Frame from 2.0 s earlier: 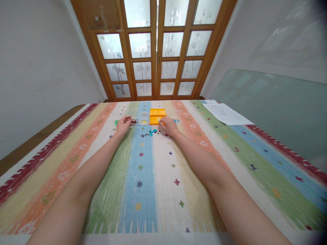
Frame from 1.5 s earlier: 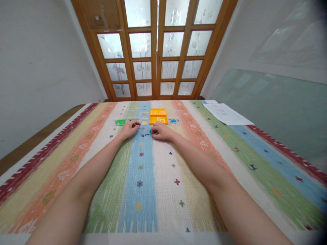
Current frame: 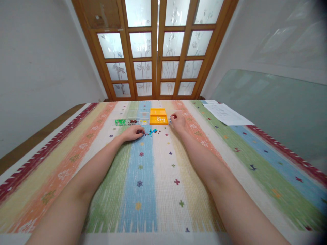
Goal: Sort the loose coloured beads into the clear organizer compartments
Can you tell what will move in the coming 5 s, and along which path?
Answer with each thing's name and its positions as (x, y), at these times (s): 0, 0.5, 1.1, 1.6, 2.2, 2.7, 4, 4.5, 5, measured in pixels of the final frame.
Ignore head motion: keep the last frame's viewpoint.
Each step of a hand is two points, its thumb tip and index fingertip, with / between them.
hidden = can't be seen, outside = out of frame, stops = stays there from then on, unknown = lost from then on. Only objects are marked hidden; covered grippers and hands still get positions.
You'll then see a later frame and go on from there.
small dark red bead: (144, 133) (143, 133) (135, 122) (129, 119) hidden hidden hidden hidden hidden
small dark red bead: hidden hidden hidden hidden (146, 134) (142, 127) hidden hidden hidden
small dark red bead: hidden hidden hidden hidden hidden hidden (148, 134) (141, 126) (133, 121)
left hand: (143, 135)/(146, 135) (142, 136)/(144, 136) (136, 125)/(136, 124) (130, 120)/(130, 117) (146, 135)/(147, 135) (142, 129)/(142, 129) (147, 135)/(148, 135) (141, 129)/(142, 128) (133, 121)/(133, 120)
right hand: (173, 117)/(172, 118) (172, 118)/(170, 118) (168, 119)/(167, 119) (166, 119)/(165, 120) (165, 120)/(164, 121) (165, 120)/(163, 121) stops

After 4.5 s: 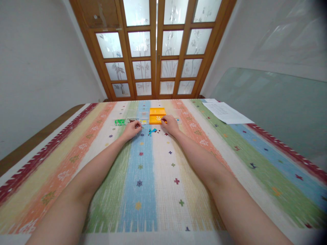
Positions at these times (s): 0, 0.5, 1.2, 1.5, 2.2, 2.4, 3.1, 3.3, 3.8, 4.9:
small dark red bead: (141, 126) (133, 121) hidden hidden hidden hidden hidden hidden hidden hidden
left hand: (141, 128)/(141, 128) (133, 121)/(133, 120) (148, 133)/(151, 129) (146, 132)/(149, 130) (145, 130)/(147, 130) (142, 125)/(145, 125) (144, 128)/(148, 125) (148, 132)/(152, 130) (145, 132)/(149, 132) unknown
right hand: (163, 121)/(162, 122) (163, 121)/(161, 122) (162, 122)/(161, 122) (162, 122)/(161, 122) (162, 122)/(161, 123) (162, 122)/(161, 123) (161, 122)/(160, 123) (161, 122)/(159, 123) (160, 123)/(159, 124) (151, 131)/(147, 131)

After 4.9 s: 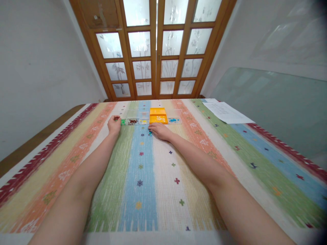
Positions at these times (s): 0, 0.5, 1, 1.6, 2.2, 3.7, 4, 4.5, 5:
small blue bead: hidden hidden hidden hidden hidden hidden (148, 134) (164, 119) (169, 116)
right hand: (151, 131)/(147, 131) (160, 118)/(157, 115) (172, 114)/(169, 115) (171, 115)/(169, 117) (159, 122)/(158, 124) (150, 134)/(148, 134) (149, 134)/(148, 135) (165, 119)/(164, 119) (171, 117)/(169, 117)

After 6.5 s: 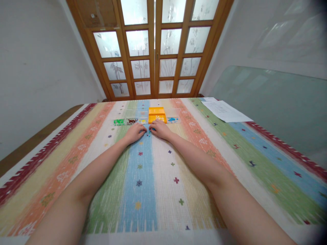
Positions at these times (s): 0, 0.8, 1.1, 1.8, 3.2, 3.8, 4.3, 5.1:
small blue bead: (150, 129) (159, 119) (170, 115) hidden hidden hidden hidden hidden
left hand: (145, 132)/(148, 132) (144, 131)/(145, 131) (144, 132)/(145, 132) (144, 135)/(145, 135) (133, 123)/(135, 122) (146, 134)/(150, 134) (147, 134)/(151, 134) (145, 132)/(147, 133)
right hand: (151, 130)/(150, 130) (160, 121)/(158, 121) (173, 116)/(170, 115) (167, 117)/(164, 114) (151, 132)/(149, 132) (169, 116)/(167, 116) (168, 116)/(166, 114) (164, 119)/(162, 116)

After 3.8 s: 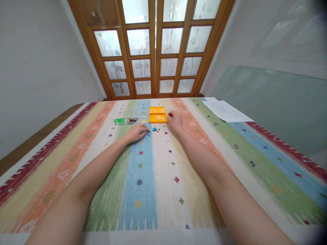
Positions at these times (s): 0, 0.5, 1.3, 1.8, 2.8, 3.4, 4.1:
left hand: (147, 133)/(151, 133) (147, 133)/(151, 133) (145, 132)/(147, 132) (141, 126)/(141, 127) (143, 131)/(144, 132) (129, 120)/(129, 120) (132, 121)/(133, 118)
right hand: (169, 116)/(168, 116) (168, 116)/(167, 113) (165, 118)/(163, 115) (163, 119)/(161, 116) (156, 128)/(155, 129) (155, 127)/(155, 129) (150, 134)/(150, 134)

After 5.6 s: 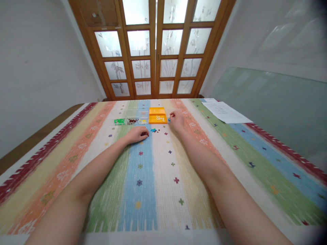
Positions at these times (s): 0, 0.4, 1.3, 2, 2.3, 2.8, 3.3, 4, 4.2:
left hand: (147, 136)/(149, 137) (149, 137)/(150, 138) (131, 119)/(130, 121) (146, 132)/(148, 131) (150, 137)/(154, 134) (148, 134)/(150, 134) (146, 131)/(147, 130) (150, 134)/(150, 135) (147, 131)/(148, 132)
right hand: (172, 116)/(170, 116) (172, 117)/(170, 116) (158, 124)/(156, 125) (154, 126)/(151, 128) (156, 127)/(154, 128) (159, 128)/(158, 128) (152, 130)/(154, 130) (156, 131)/(154, 131) (153, 133)/(151, 134)

